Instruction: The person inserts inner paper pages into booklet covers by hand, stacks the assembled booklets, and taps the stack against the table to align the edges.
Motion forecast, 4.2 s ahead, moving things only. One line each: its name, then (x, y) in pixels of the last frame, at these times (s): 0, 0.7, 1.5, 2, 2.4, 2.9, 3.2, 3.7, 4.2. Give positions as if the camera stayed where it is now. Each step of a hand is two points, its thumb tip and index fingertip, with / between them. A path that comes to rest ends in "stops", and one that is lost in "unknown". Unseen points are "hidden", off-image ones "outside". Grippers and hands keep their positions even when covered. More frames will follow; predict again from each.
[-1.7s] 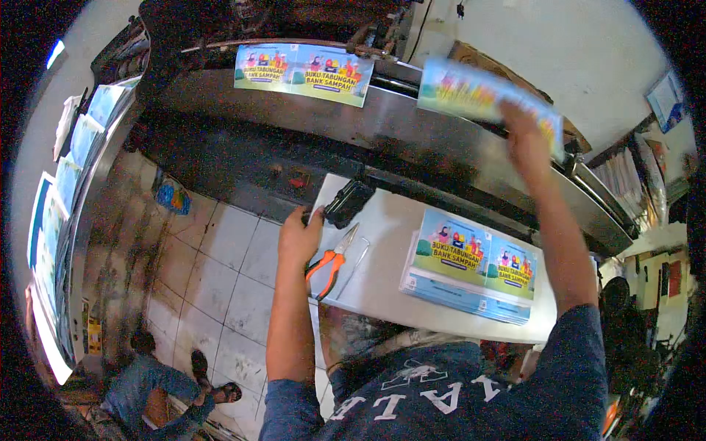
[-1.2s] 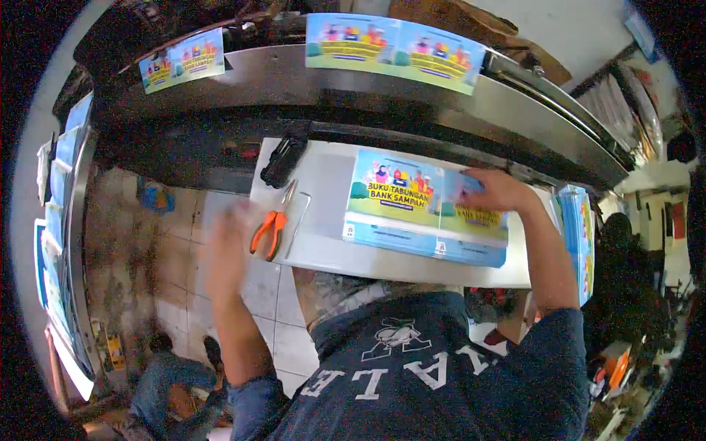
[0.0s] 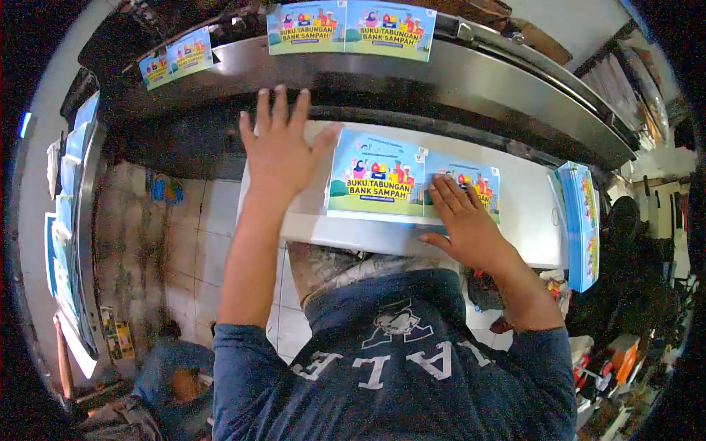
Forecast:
blue illustrated booklet: (417, 185) (182, 63) (182, 63) (182, 63) (182, 63) (182, 63) hidden hidden hidden
blue illustrated booklet: hidden (286, 174) (269, 60) (266, 7) (138, 92) stops
blue illustrated booklet: hidden hidden hidden hidden (389, 171) (393, 184) (402, 178) (371, 15) (372, 27)
blue illustrated booklet: hidden hidden hidden hidden hidden hidden hidden (406, 174) (407, 189)
left hand: (331, 133)/(297, 93) (241, 153)/(242, 163) (248, 157)/(243, 164) stops
right hand: (426, 237)/(434, 188) (433, 240)/(432, 195) outside (428, 11)/outside (411, 218)/(409, 169) (418, 234)/(412, 196) (460, 196)/(454, 180) (418, 33)/(392, 15) (422, 243)/(417, 198)

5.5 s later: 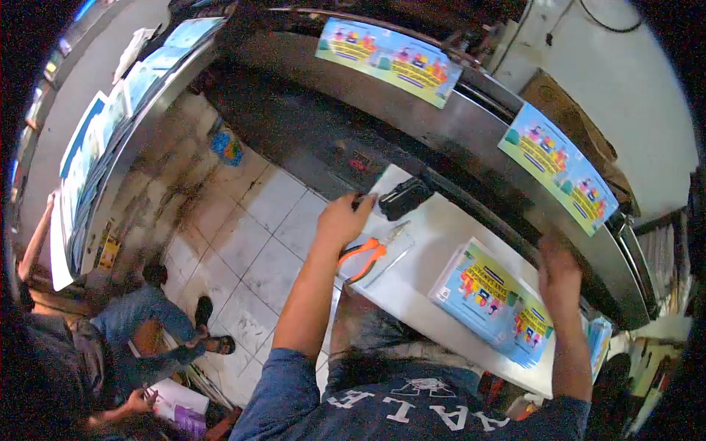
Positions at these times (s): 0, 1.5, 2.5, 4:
stack of blue booklets: (493, 305) (488, 365) (508, 314) (488, 312)
left hand: (373, 198)/(359, 198) (499, 372)/(479, 339) (465, 334)/(467, 273) (442, 256)/(438, 234)
right hand: (542, 269)/(544, 246) (468, 390)/(482, 371) (539, 352)/(568, 320) (499, 348)/(514, 330)

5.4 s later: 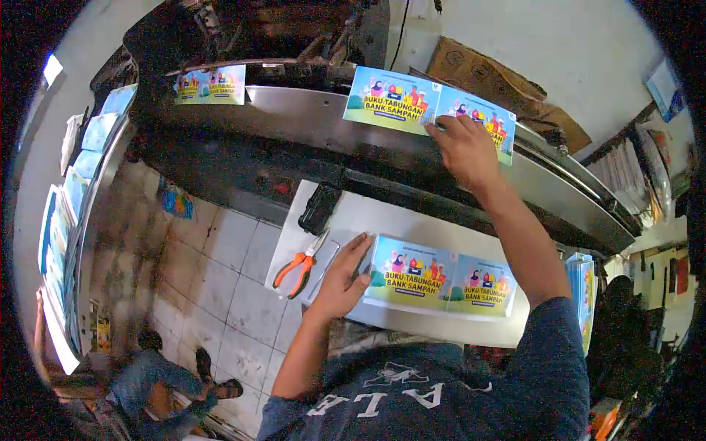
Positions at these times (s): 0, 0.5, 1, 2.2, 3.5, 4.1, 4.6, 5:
blue illustrated booklet: (432, 112) (399, 105) (282, 84) stops
blue illustrated booklet: (443, 277) (443, 277) (446, 281) (445, 234) (496, 141) stops
left hand: (372, 279)/(367, 239) (375, 275)/(368, 240) (377, 272)/(374, 246) (400, 307)/(378, 247) (376, 288)/(363, 241) (373, 283)/(358, 241) (387, 281)/(365, 239) (388, 223)/(369, 195)
right hand: (432, 148)/(431, 128) (373, 88)/(395, 77) (453, 295)/(452, 257) (498, 223)/(492, 210) (533, 275)/(542, 258) (530, 272)/(535, 257) (533, 275)/(539, 262) (536, 276)/(543, 262)

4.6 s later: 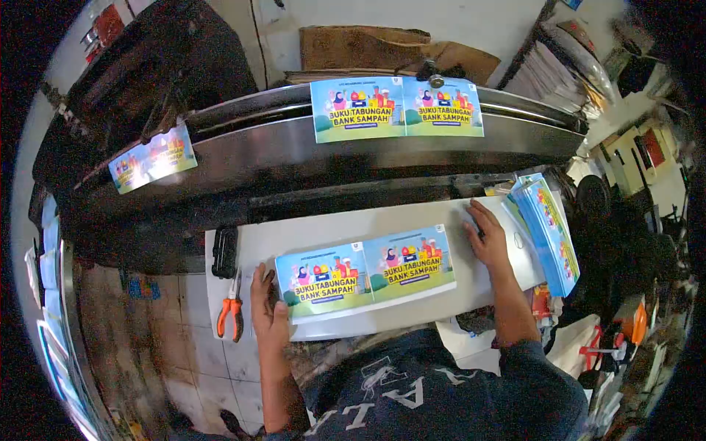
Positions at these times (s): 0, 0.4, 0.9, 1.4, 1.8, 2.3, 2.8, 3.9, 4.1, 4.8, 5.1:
blue illustrated booklet: (399, 108) (399, 108) (326, 117) (309, 114) (156, 158) stops
blue illustrated booklet: (365, 272) (365, 272) (365, 272) (365, 272) (370, 281) (371, 271) (528, 68) (373, 111) stops
left hand: (285, 302)/(261, 267) (260, 248)/(240, 228) (270, 102)/(261, 110) (264, 114)/(242, 107) (270, 227)/(263, 219) (256, 270)/(278, 239) (259, 266)/(276, 242) (254, 271)/(270, 244) (267, 263)/(280, 245) (273, 269)/(279, 248) (267, 267)/(276, 245)
right hand: (469, 225)/(471, 208) (472, 225)/(475, 206) (477, 225)/(479, 205) (478, 223)/(481, 203) (399, 316)/(390, 282) (409, 291)/(398, 276) (552, 110)/(541, 92) (450, 208)/(449, 197) (454, 206)/(448, 193) (448, 203)/(443, 192) (452, 205)/(454, 198)

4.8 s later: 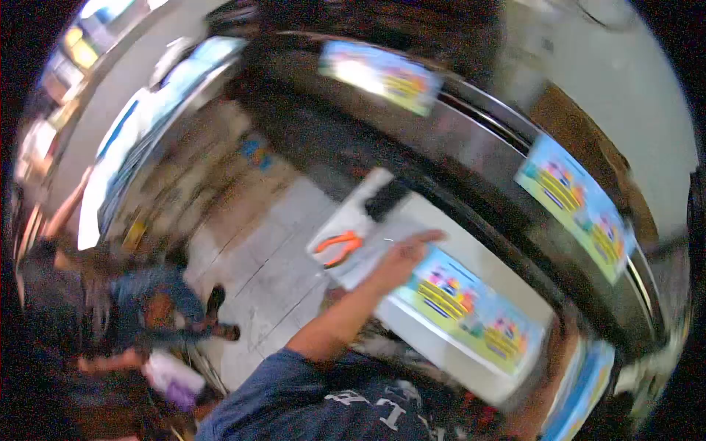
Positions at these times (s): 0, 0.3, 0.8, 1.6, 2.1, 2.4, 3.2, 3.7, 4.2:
blue illustrated booklet: (577, 206) (577, 206) (577, 206) (499, 137) (361, 75) stops
blue illustrated booklet: (469, 309) (469, 309) (469, 309) (469, 309) (463, 316) (455, 318) (537, 177) (378, 73) (378, 73)
left hand: (427, 248)/(439, 236) (422, 242)/(434, 231) (424, 238)/(433, 227) (457, 94)/(429, 79) (406, 250)/(405, 229) (398, 259)/(399, 239) (415, 287)/(414, 243) (410, 285)/(412, 247) (404, 273)/(406, 243)
right hand: (559, 316)/(562, 305) (558, 320)/(562, 316) (580, 264)/(589, 251) (570, 329)/(583, 318) (455, 349)/(478, 317) (449, 359)/(471, 326) (624, 191)/(626, 180) (510, 274)/(516, 244) (453, 342)/(468, 306)

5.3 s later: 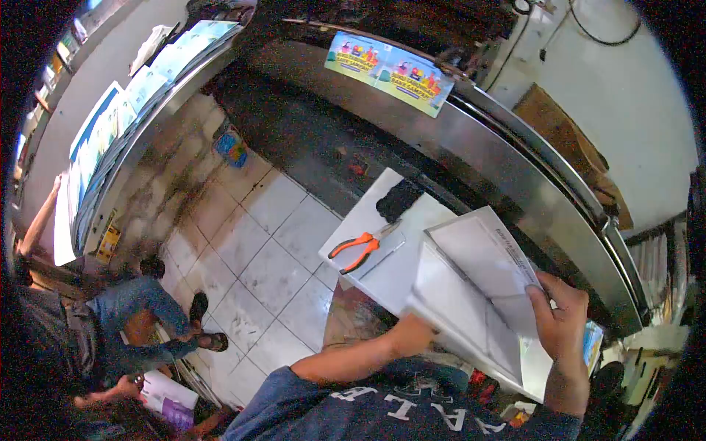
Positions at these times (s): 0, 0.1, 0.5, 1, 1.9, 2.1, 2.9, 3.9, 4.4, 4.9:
blue illustrated booklet: (480, 292) (473, 289) (462, 310) (469, 328) (460, 333) (461, 332) (472, 326) (467, 330) (478, 328) (480, 328)
left hand: (439, 331)/(448, 307) (422, 322)/(443, 303) (439, 324)/(437, 308) (437, 331)/(440, 315) (452, 352)/(450, 333) (459, 354)/(452, 336) (450, 348)/(451, 336) (462, 329)/(449, 327) (442, 324)/(439, 321) (430, 317)/(426, 316)
right hand: (532, 289)/(536, 277) (531, 293)/(535, 283) (502, 334)/(506, 312) (491, 396)/(511, 339) (444, 397)/(495, 327) (447, 393)/(491, 326) (501, 352)/(514, 339) (449, 377)/(503, 323) (522, 319)/(523, 299) (519, 313)/(515, 296)

